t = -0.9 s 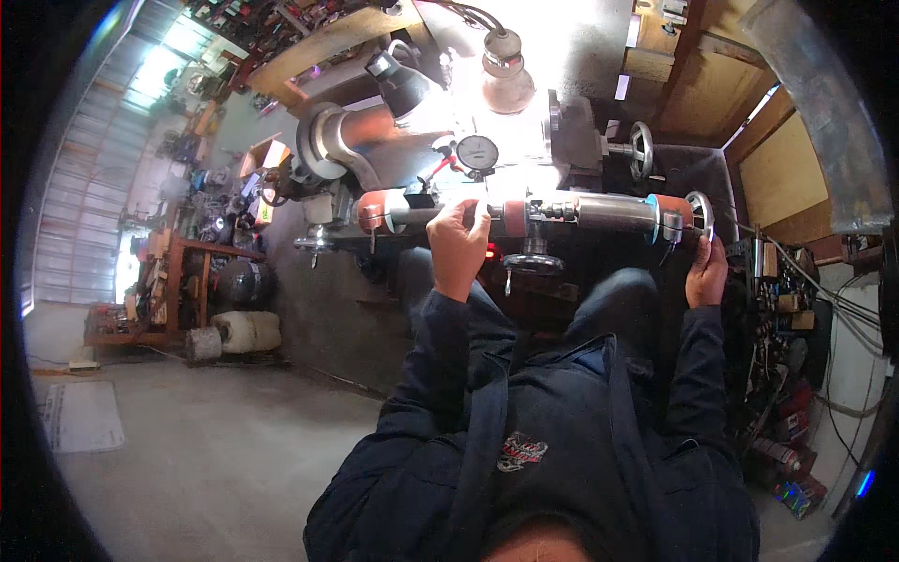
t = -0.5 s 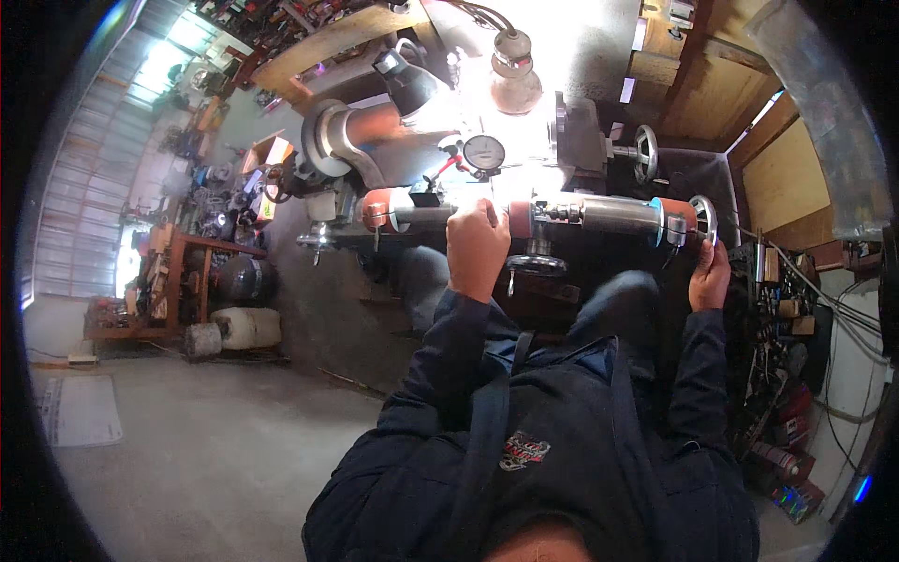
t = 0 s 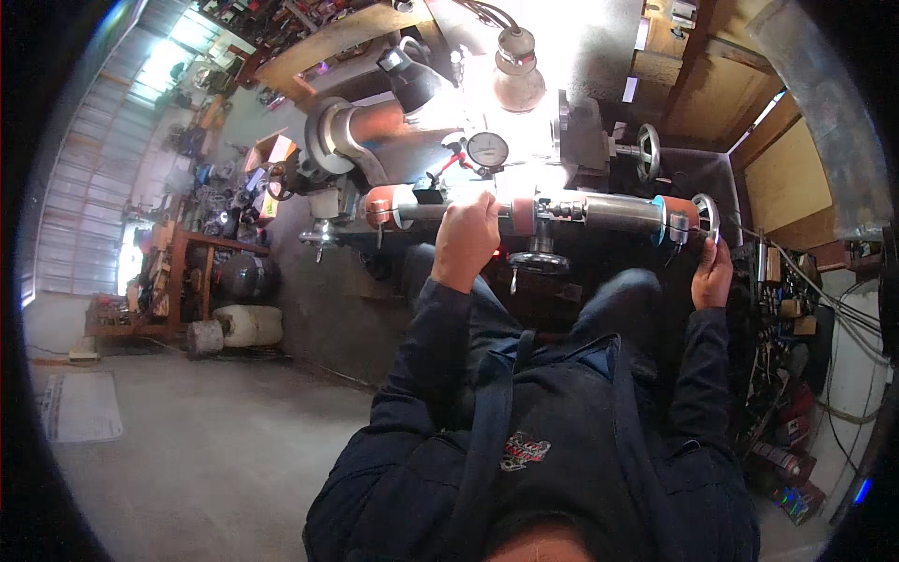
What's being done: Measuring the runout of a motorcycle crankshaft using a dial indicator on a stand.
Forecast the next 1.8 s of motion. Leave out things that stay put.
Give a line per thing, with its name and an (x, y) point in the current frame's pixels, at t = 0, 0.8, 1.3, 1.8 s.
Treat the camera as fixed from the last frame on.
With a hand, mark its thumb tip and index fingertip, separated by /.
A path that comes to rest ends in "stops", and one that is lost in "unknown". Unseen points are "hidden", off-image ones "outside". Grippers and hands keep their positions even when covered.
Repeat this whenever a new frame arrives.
left hand: (498, 203)/(493, 204) (497, 203)/(490, 204) (450, 220)/(447, 222) (441, 248)/(436, 249)
right hand: (710, 239)/(704, 234) (711, 240)/(706, 235) (712, 231)/(710, 223) (723, 237)/(722, 230)

